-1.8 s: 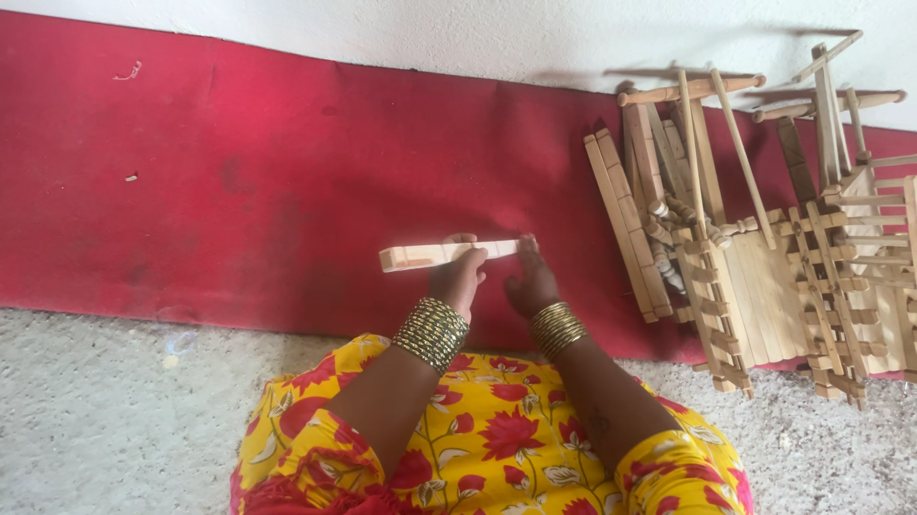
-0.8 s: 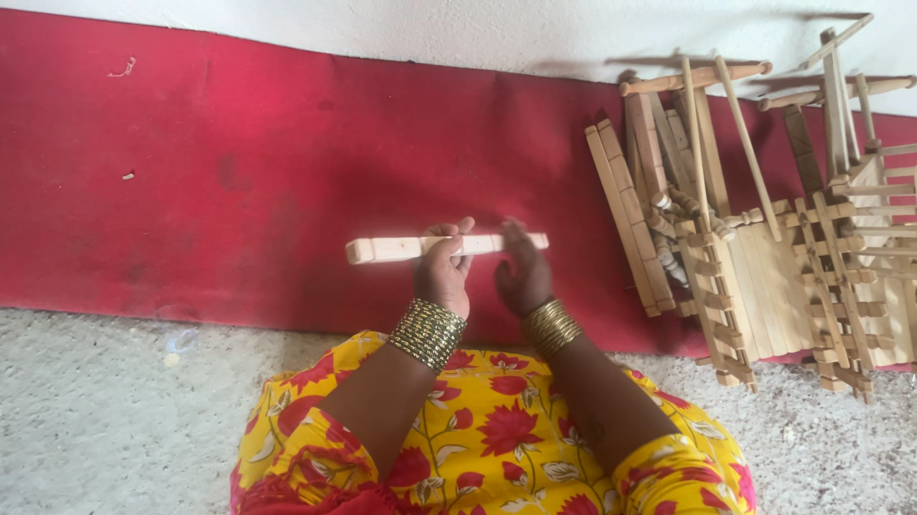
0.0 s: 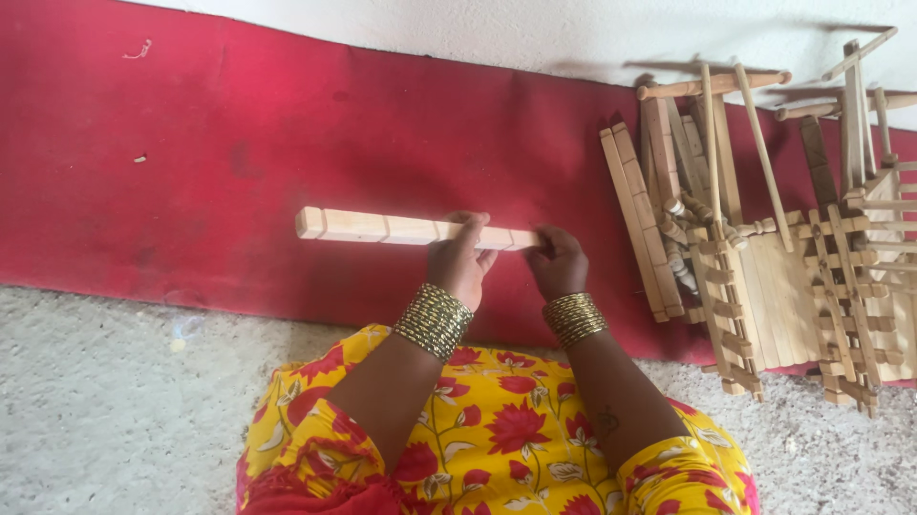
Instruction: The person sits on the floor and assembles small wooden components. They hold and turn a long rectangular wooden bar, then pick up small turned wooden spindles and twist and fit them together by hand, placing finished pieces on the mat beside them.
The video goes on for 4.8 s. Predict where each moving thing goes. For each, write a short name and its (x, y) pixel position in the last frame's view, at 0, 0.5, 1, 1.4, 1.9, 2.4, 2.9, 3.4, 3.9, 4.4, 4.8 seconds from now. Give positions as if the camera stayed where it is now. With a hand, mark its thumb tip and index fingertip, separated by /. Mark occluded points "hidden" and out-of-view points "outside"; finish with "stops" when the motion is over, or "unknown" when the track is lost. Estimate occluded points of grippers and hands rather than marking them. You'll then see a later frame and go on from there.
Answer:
long grooved wooden bar: (423, 232) (444, 240) (419, 249) (429, 250) (421, 248) (424, 248) (415, 248) (417, 246) (431, 249) stops
left hand: (481, 219)/(477, 221) (499, 235)/(493, 226) (464, 232)/(470, 228) (462, 230)/(468, 227) (455, 226)/(462, 223) (457, 226)/(462, 226) (447, 224)/(455, 223) (444, 220)/(456, 219) (481, 228)/(472, 210) (489, 237)/(478, 209) (491, 237)/(481, 209)
right hand: (531, 249)/(541, 227) (524, 242)/(525, 232) (538, 240)/(536, 213) (504, 263)/(502, 225) (498, 268)/(502, 225) (510, 259)/(525, 209) (525, 250)/(529, 209) (529, 249)/(521, 216) (510, 242)/(508, 230) (511, 254)/(507, 225) (510, 252)/(503, 228)

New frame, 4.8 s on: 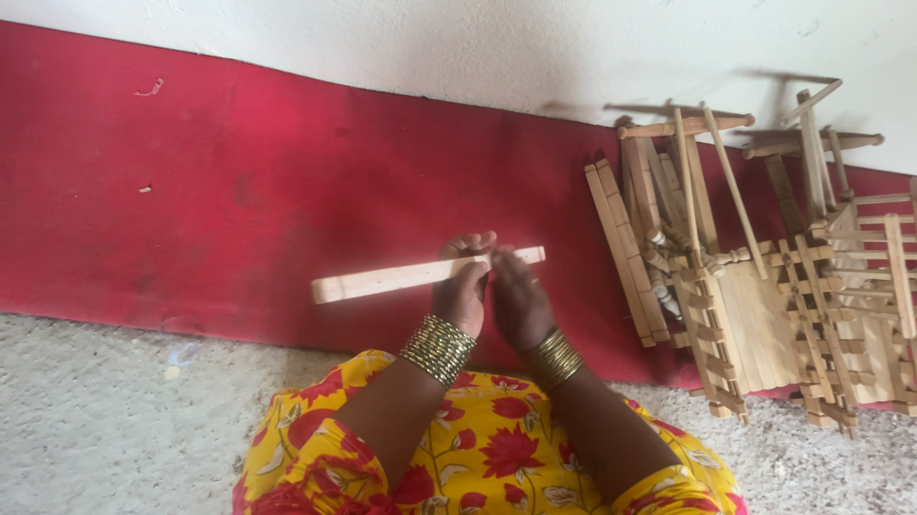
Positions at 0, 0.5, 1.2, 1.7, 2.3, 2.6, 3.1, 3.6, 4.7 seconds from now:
long grooved wooden bar: (430, 273) (427, 269) (456, 264) (451, 262) (431, 256) (444, 262) (477, 279) (474, 244) (456, 268)
left hand: (484, 265)/(474, 238) (488, 257)/(488, 251) (498, 270)/(491, 258) (488, 254)/(468, 240) (357, 224)/(384, 222) (397, 245)/(418, 235) (460, 279)/(478, 265) (454, 228)/(469, 215) (443, 235)/(460, 240)
right hand: (502, 279)/(495, 257) (536, 255)/(536, 246) (506, 279)/(503, 256) (515, 285)/(514, 260) (500, 271)/(490, 269) (500, 287)/(490, 269) (486, 313)/(494, 278) (493, 305)/(504, 265) (489, 303)/(494, 301)

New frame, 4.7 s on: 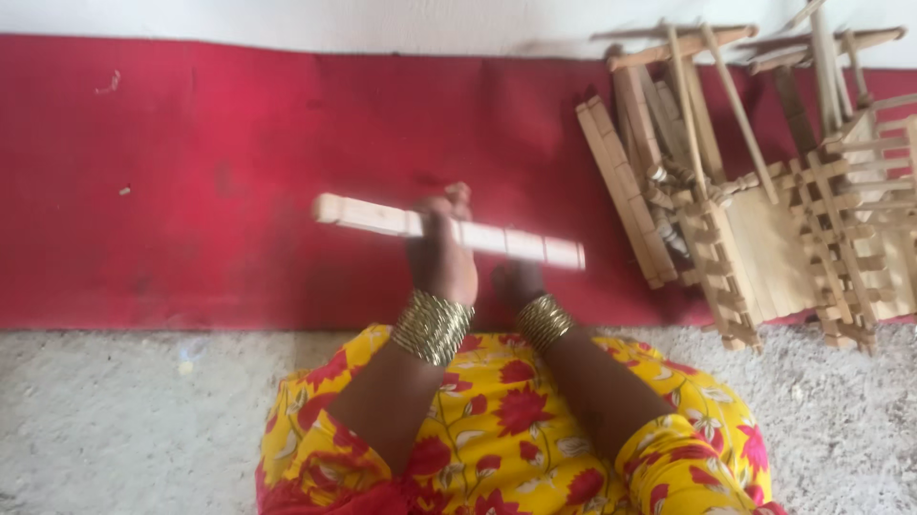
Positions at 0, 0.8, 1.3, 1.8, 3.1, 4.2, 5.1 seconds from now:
long grooved wooden bar: (451, 232) (380, 201) (461, 223) (473, 236) (417, 166) (323, 170) (219, 208)
left hand: (432, 199)/(452, 202) (351, 200)/(377, 180) (487, 217)/(468, 203) (482, 231)/(466, 215) (433, 190)/(442, 182) (370, 250)/(384, 247) (273, 273)/(247, 262)
right hand: (493, 262)/(498, 260) (455, 206)/(456, 204) (571, 233)/(569, 224) (508, 249)/(504, 215) (491, 268)/(498, 247) (377, 204)/(374, 189) (260, 280)/(253, 270)

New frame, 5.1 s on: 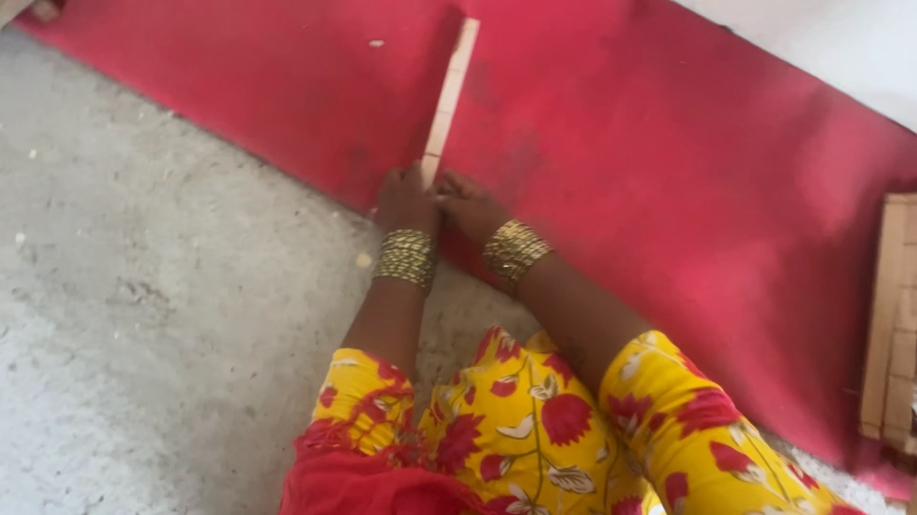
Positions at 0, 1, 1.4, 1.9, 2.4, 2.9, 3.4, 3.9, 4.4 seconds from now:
long grooved wooden bar: (447, 107) (437, 146) stops
small turned wooden spindle: hidden hidden hidden hidden (766, 271) (703, 266) (722, 287) (733, 290) (724, 283)
left hand: (436, 190)/(416, 165) (773, 326)/(769, 291) (810, 315)/(816, 307) (808, 313)/(811, 322) (778, 264)/(777, 269) (696, 260)/(706, 274) (712, 278)/(721, 294) (722, 284)/(729, 294) (717, 275)/(729, 288)
right hand: (431, 195)/(424, 179) (816, 373)/(815, 373) (826, 318)/(827, 323) (815, 324)/(821, 332) (791, 308)/(781, 298) (736, 309)/(734, 288) (766, 295)/(754, 291) (784, 301)/(780, 289) (766, 301)/(766, 291)

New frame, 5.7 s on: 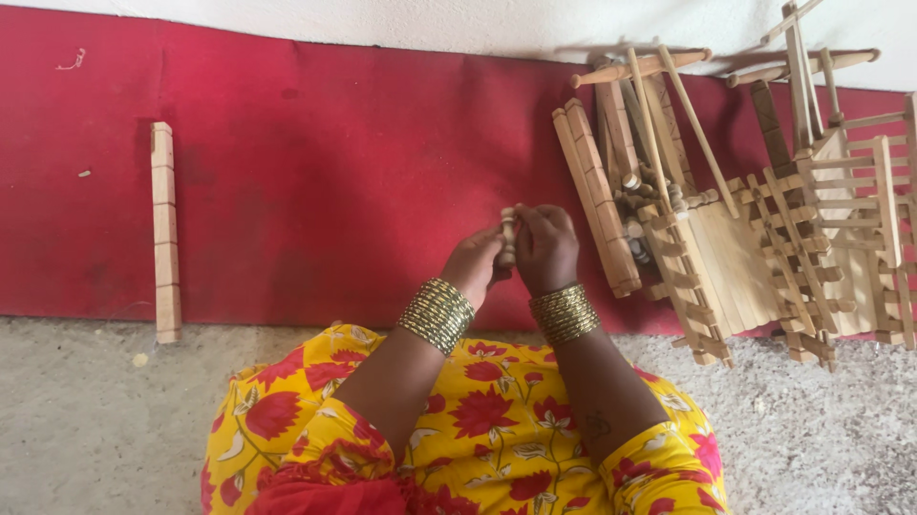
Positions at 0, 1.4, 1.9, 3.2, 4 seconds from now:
small turned wooden spindle: (507, 236) (486, 229) (485, 228) (472, 220) (499, 240)
left hand: (500, 235)/(516, 235) (479, 222)/(485, 228) (476, 220)/(494, 222) (466, 216)/(477, 206) (489, 235)/(505, 227)
right hand: (528, 219)/(521, 209) (513, 225)/(501, 217) (511, 227)/(501, 222) (485, 244)/(474, 240) (528, 222)/(515, 206)

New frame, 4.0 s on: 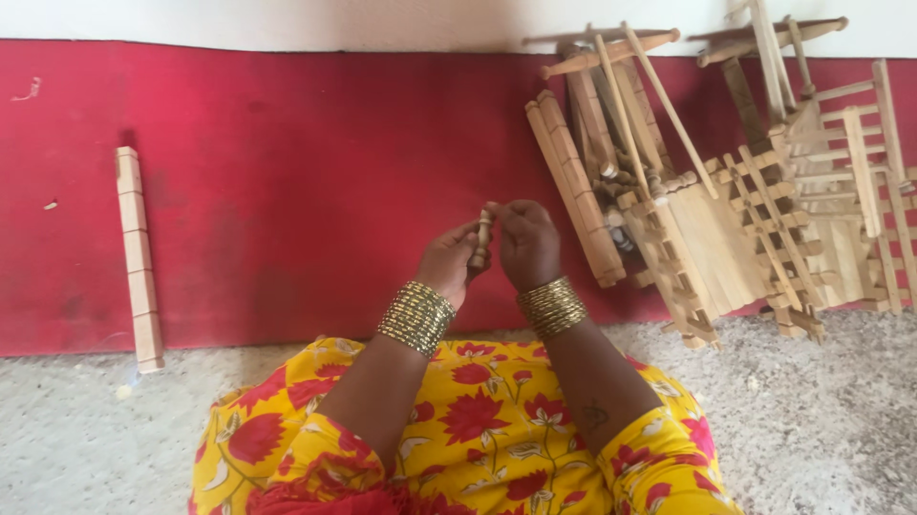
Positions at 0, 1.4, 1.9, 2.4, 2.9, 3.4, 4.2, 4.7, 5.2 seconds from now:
small turned wooden spindle: (483, 237) (463, 242) (470, 244) (464, 240) (457, 232) (466, 234) (446, 222) stops
left hand: (472, 234)/(488, 224) (459, 228)/(472, 240) (467, 234)/(474, 248) (458, 230)/(472, 230) (453, 224)/(465, 227) (458, 220)/(474, 226) (442, 215)/(450, 208) (427, 213)/(438, 201) (432, 210)/(442, 203)
right hand: (509, 218)/(495, 204) (485, 226)/(475, 214) (493, 226)/(480, 215) (488, 231)/(478, 219) (472, 238)/(461, 228) (481, 232)/(471, 222) (476, 233)/(465, 229) (464, 247)/(452, 245) (472, 234)/(460, 231)

